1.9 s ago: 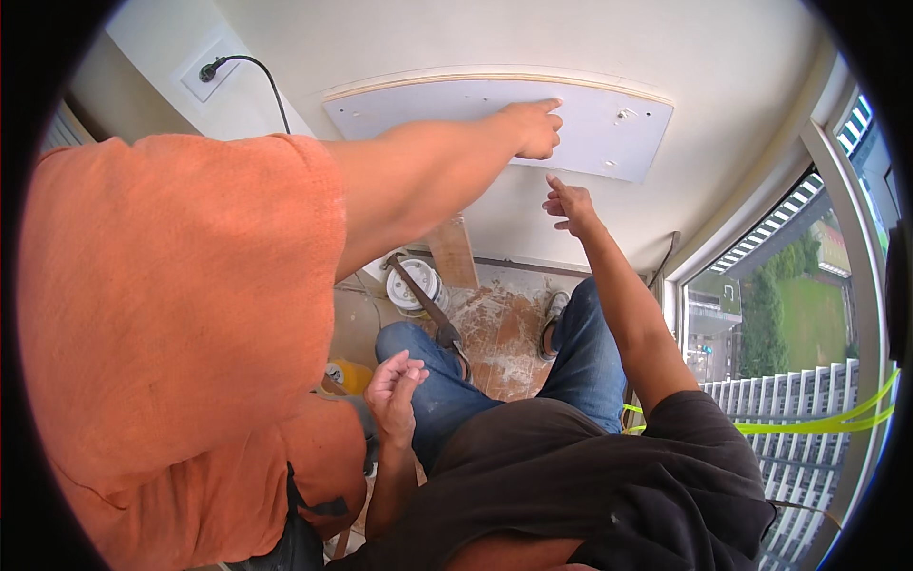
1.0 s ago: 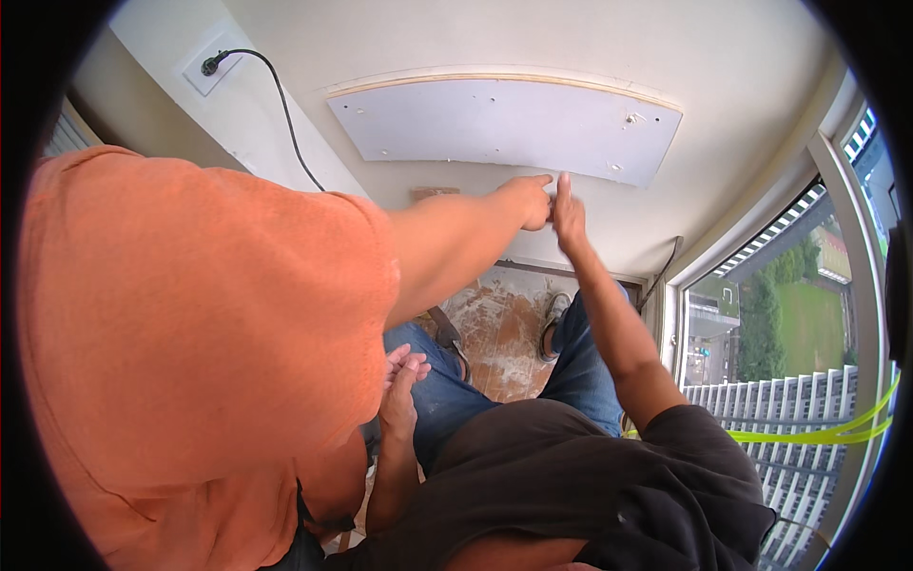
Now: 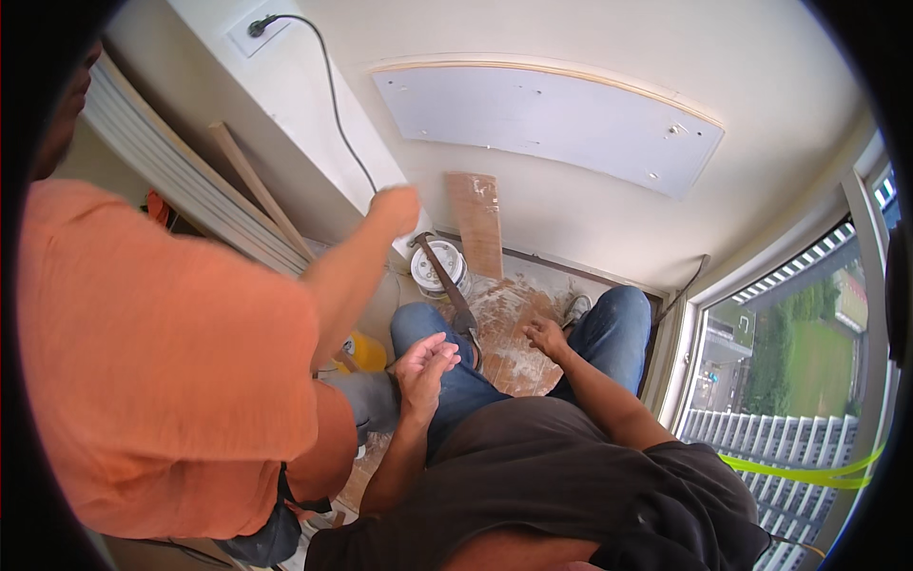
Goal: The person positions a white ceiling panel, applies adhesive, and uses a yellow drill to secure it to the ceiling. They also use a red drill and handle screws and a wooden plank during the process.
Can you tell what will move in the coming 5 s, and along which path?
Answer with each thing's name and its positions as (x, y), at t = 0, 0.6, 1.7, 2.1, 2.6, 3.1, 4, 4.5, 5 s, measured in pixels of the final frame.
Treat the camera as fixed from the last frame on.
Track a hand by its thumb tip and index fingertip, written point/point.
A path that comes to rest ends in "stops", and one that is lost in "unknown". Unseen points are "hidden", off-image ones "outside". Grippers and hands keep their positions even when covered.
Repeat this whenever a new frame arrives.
yellow and grey corded drill: hidden (168, 348) (168, 348) (281, 358) (382, 289) (399, 195) (401, 194) (402, 193) (408, 187)
left hand: (445, 349)/(442, 335) (355, 370)/(347, 359) (314, 428)/(298, 431) (291, 456)/(265, 443) (405, 368)/(378, 330) (422, 277)/(397, 241) (414, 272)/(392, 240) (420, 269)/(397, 241) (423, 257)/(406, 237)
right hand: (522, 328)/(530, 320) (369, 292)/(371, 291) (303, 350)/(315, 351) (265, 297)/(261, 317) (388, 225)/(368, 223) (413, 133)/(395, 149) (412, 125)/(391, 149) (416, 126)/(394, 152) (422, 121)/(403, 144)

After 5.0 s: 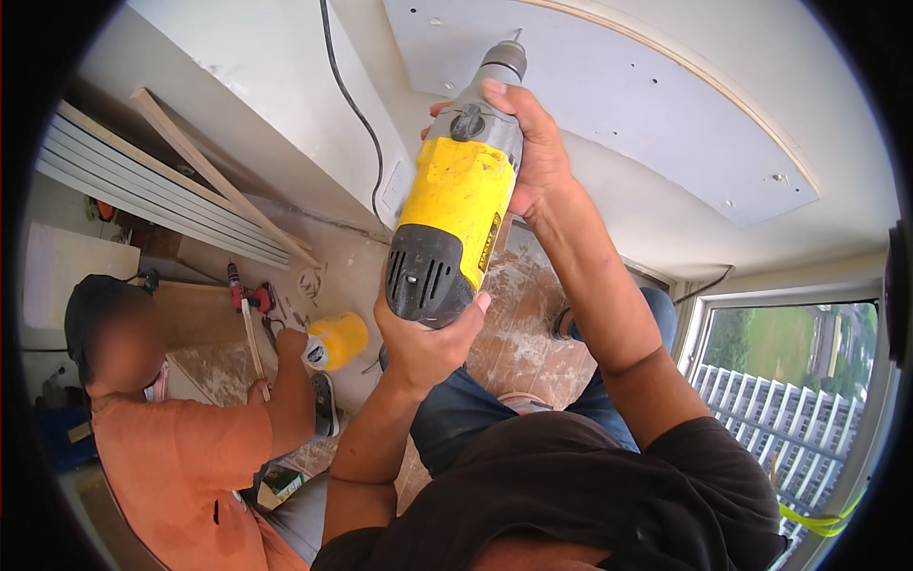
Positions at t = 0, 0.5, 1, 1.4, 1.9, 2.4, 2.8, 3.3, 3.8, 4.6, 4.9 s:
yellow and grey corded drill: (459, 188) (459, 185) (456, 187) (453, 186) (454, 186) (454, 187) (455, 185) (452, 182) (445, 170) (421, 198) (416, 204)
left hand: (481, 300)/(451, 265) (477, 293)/(467, 275) (484, 293)/(470, 272) (489, 294)/(472, 273) (491, 292)/(478, 273) (494, 288)/(476, 262) (497, 284)/(479, 258) (495, 277)/(481, 255) (483, 272)/(459, 230) (467, 297)/(442, 251) (459, 304)/(428, 249)
right hand: (493, 82)/(440, 109) (491, 78)/(443, 105) (490, 80)/(450, 100) (488, 79)/(449, 100) (486, 78)/(456, 96) (483, 75)/(467, 95) (484, 75)/(469, 95) (480, 69)/(464, 92) (479, 63)/(466, 83) (455, 85)/(438, 110) (452, 89)/(434, 116)

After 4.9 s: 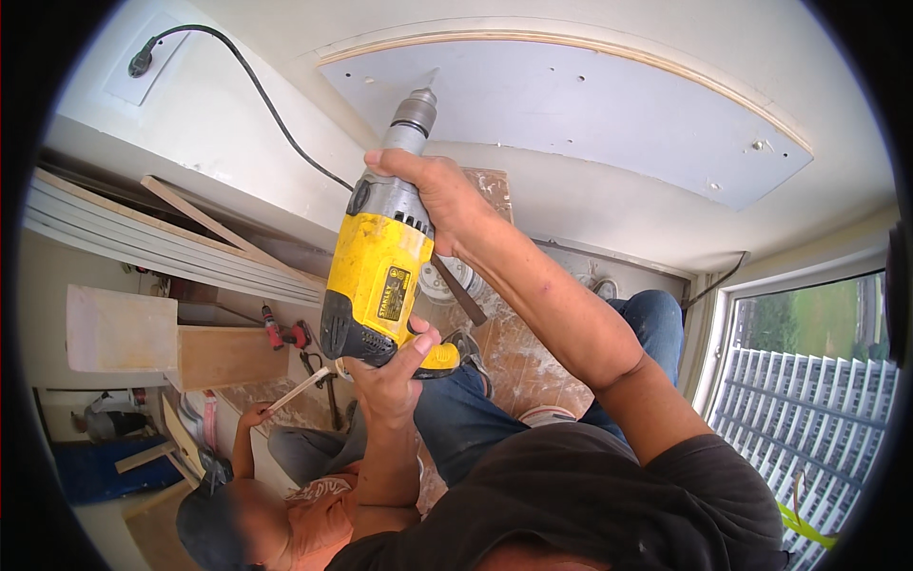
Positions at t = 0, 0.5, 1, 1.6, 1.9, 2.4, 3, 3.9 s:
yellow and grey corded drill: (379, 254) (392, 214) (397, 206) (397, 245) (402, 310) (443, 296) (452, 289) (454, 288)
left hand: (421, 340)/(390, 295) (436, 302)/(404, 264) (444, 294)/(420, 265) (445, 331)/(422, 299) (444, 375)/(423, 349) (474, 356)/(463, 340) (483, 349)/(470, 331) (485, 347)/(474, 334)
right hand: (371, 156)/(373, 177) (387, 124)/(388, 141) (389, 116)/(393, 132) (387, 148)/(392, 163) (384, 231)/(391, 233) (433, 229)/(433, 238) (442, 222)/(442, 229) (444, 221)/(445, 230)

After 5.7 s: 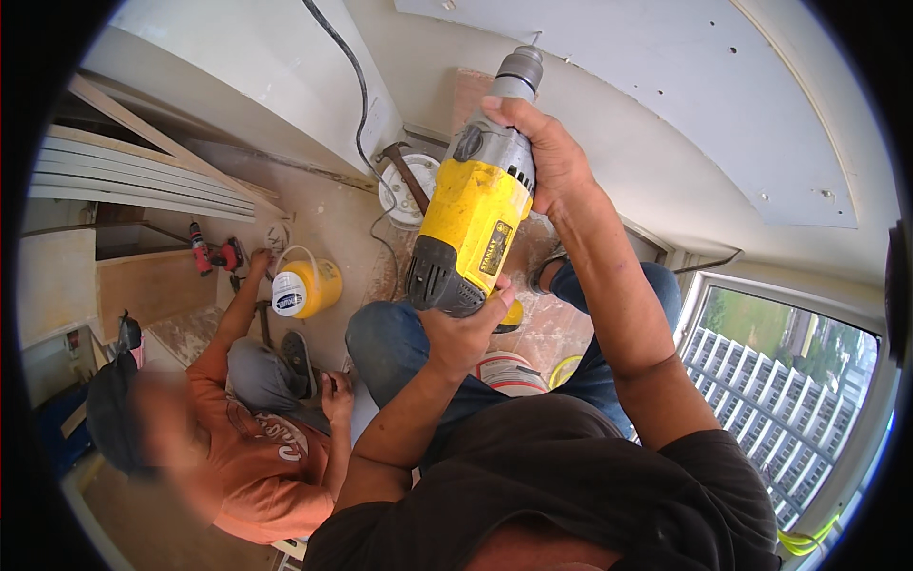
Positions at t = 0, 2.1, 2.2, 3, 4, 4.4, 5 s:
left hand: (507, 292)/(493, 267) (500, 283)/(490, 257) (500, 283)/(491, 258) (503, 282)/(489, 252) (502, 279)/(489, 245) (507, 275)/(493, 250) (501, 277)/(488, 242)

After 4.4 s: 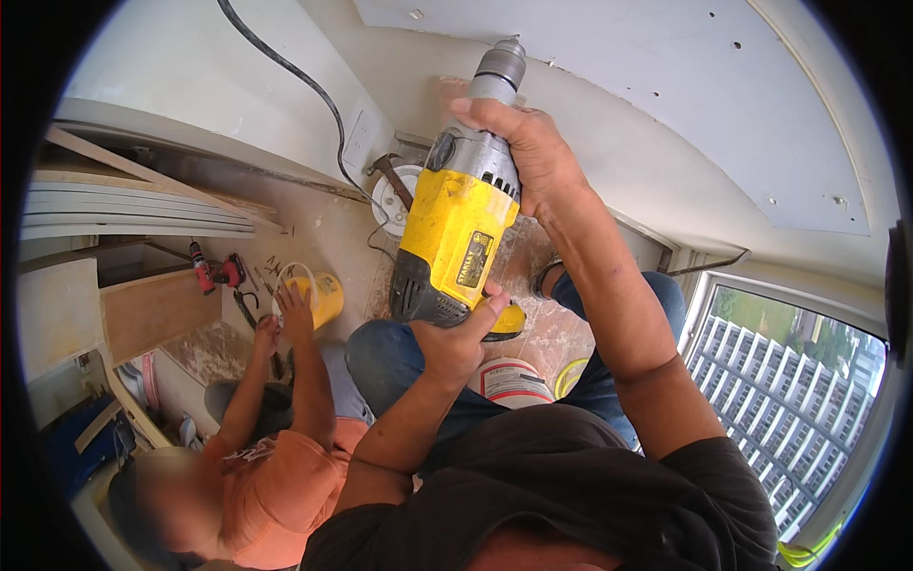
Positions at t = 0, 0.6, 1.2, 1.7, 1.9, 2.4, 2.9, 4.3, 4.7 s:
left hand: (496, 298)/(479, 272) (490, 300)/(474, 265) (498, 299)/(482, 276) (497, 302)/(482, 277) (497, 302)/(480, 274) (496, 301)/(478, 273) (496, 300)/(480, 273) (502, 317)/(487, 273) (500, 316)/(484, 274)

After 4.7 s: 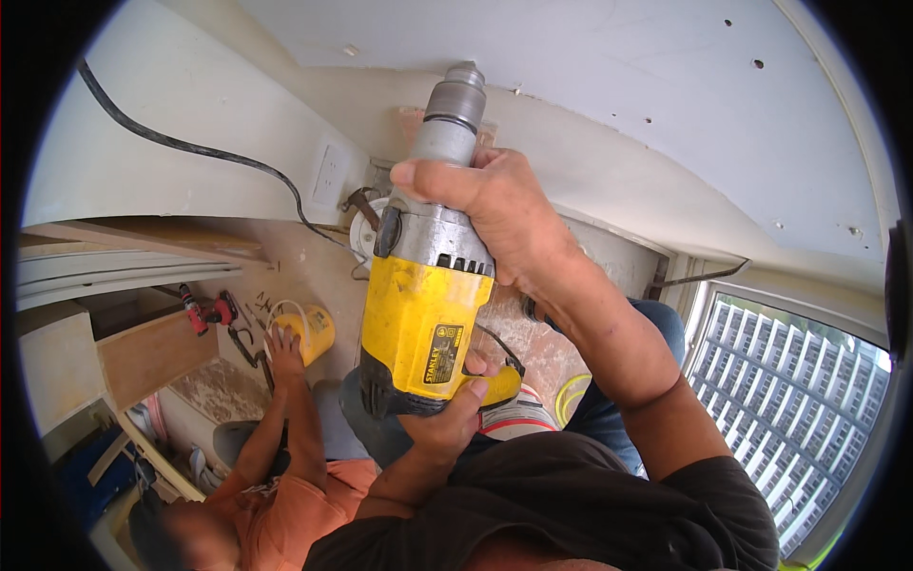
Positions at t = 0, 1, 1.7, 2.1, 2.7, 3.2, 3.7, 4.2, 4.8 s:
yellow and grey corded drill: (427, 288) (409, 302) (580, 455) (692, 483) (664, 450) (663, 453) (675, 442) (687, 437) (703, 440)
left hand: (477, 385)/(457, 344) (456, 384)/(439, 363) (556, 486)/(514, 466) (627, 505)/(617, 530) (628, 491)/(595, 493) (604, 487)/(584, 486) (618, 483)/(600, 482) (618, 484)/(617, 473) (640, 479)/(638, 481)
right hand: (397, 176)/(414, 185) (394, 201)/(408, 196) (672, 444)/(568, 340) (803, 423)/(735, 392) (776, 370)/(685, 330) (785, 397)/(694, 345) (795, 366)/(711, 325) (795, 368)/(722, 326) (806, 372)/(740, 335)

